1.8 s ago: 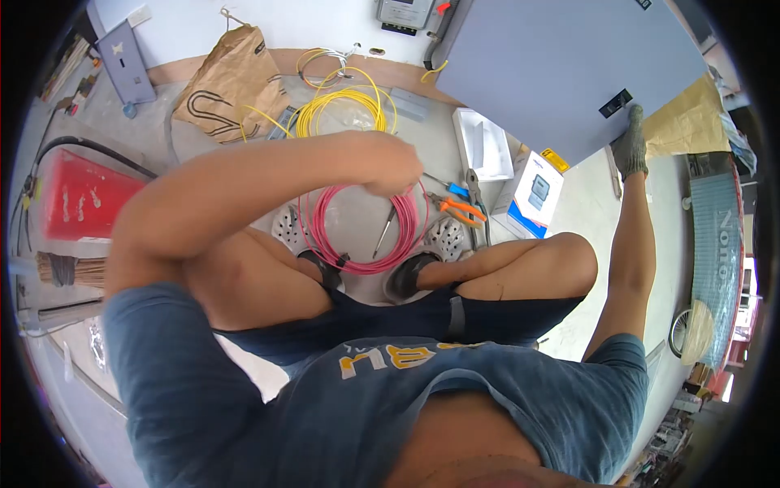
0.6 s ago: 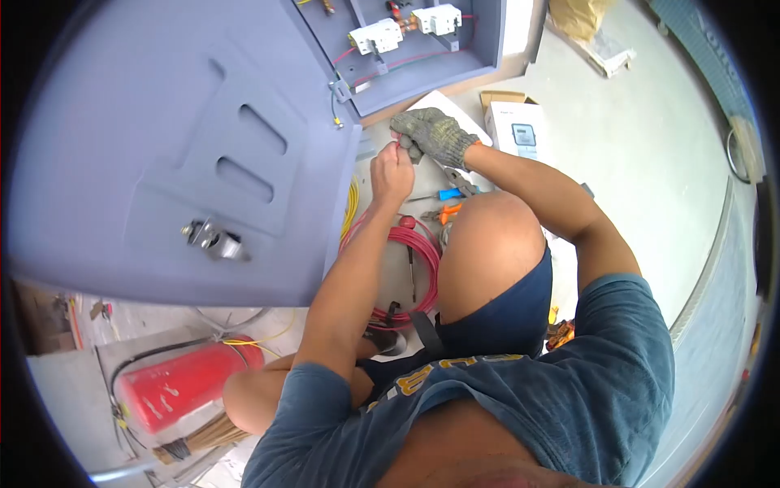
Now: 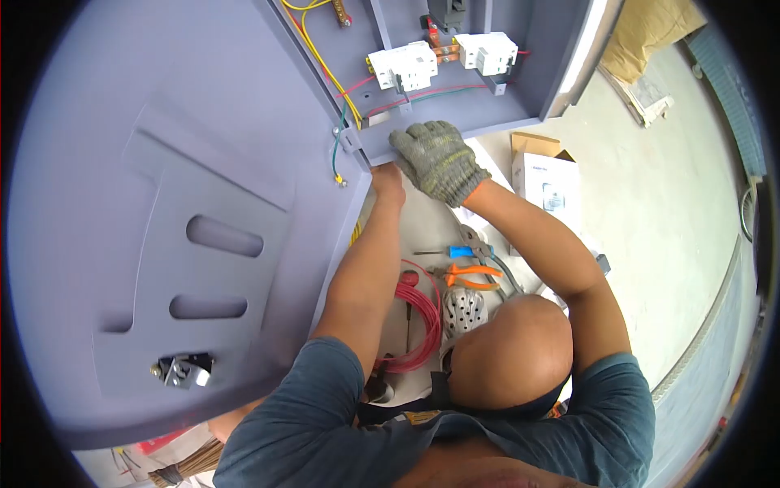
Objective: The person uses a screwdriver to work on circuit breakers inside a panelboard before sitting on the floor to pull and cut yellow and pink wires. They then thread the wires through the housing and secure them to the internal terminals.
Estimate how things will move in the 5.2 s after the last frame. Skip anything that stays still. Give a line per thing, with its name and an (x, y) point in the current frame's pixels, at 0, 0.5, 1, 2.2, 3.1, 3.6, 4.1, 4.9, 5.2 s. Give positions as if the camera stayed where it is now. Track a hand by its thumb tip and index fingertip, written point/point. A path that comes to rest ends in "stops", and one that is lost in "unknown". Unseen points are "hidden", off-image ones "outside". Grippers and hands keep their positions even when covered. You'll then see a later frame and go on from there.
coil of pink wire: (417, 323) (417, 317) (416, 312) (410, 298) (418, 289) (415, 297) stops
left hand: (384, 151)/(391, 142) (367, 149)/(379, 129) (363, 137)/(374, 120) (368, 165)/(355, 154) (356, 139)/(369, 122) (357, 151)/(363, 140) (361, 151)/(357, 143) (365, 151)/(358, 145) (366, 144)/(355, 141)
right hand: (405, 160)/(404, 143) (392, 165)/(397, 144) (374, 142)/(375, 128) (352, 117)/(355, 114) (350, 113)/(349, 106) (357, 122)/(351, 111) (359, 120)/(353, 107) (319, 43)/(321, 45) (306, 33)/(306, 31)

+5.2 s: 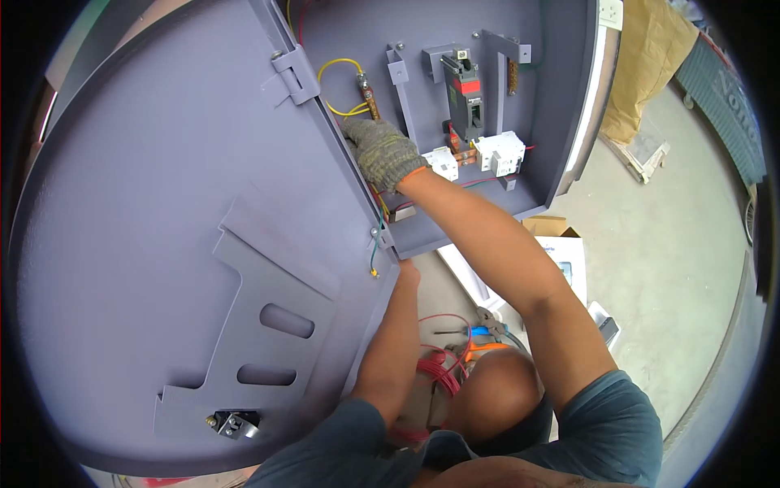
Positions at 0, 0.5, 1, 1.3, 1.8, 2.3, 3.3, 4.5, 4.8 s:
coil of pink wire: (439, 371) (438, 373) (438, 371) (440, 374) (434, 370) (442, 373) (417, 422) (421, 414) (425, 410)
left hand: (391, 234)/(381, 230) (393, 224)/(383, 221) (395, 266)/(380, 264) (406, 255)/(394, 254) (395, 258)/(390, 257) (408, 287)/(393, 281) outside outside outside
right hand: (348, 140)/(347, 136) (354, 156)/(348, 148) (355, 141)/(344, 135) (341, 98)/(331, 93) (337, 33)/(332, 23) outside outside outside (426, 22)/(426, 14)

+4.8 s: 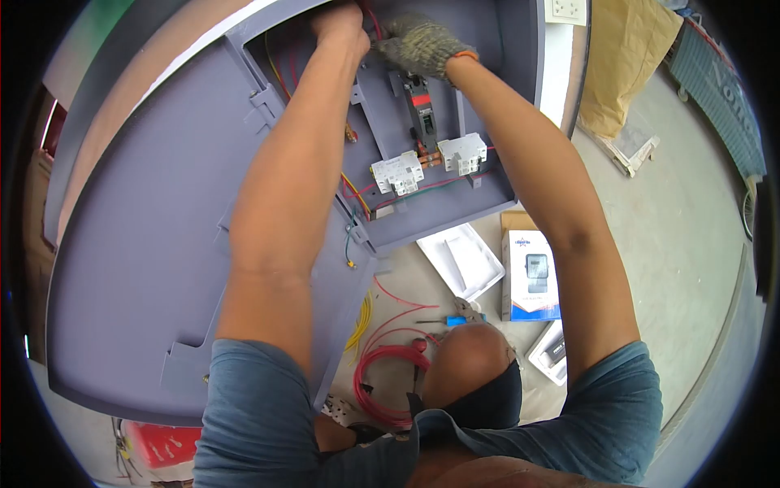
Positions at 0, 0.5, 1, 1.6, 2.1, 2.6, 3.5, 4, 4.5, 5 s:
coil of pink wire: (390, 383) (383, 384) (389, 383) (387, 387) (389, 382) (393, 375) (386, 469) outside outside outside
large grey-handled pliers: (469, 311) (469, 311) (469, 311) (469, 311) (469, 311) (469, 311) (480, 319) (511, 270) (467, 282) (465, 284)
left hand: outside (283, 52)/(289, 34) (291, 5)/(306, 6) (402, 6)/(402, 10) unknown
right hand: (378, 47)/(382, 37) (412, 24)/(414, 18) (430, 46)/(423, 29) (415, 51)/(414, 34) unknown

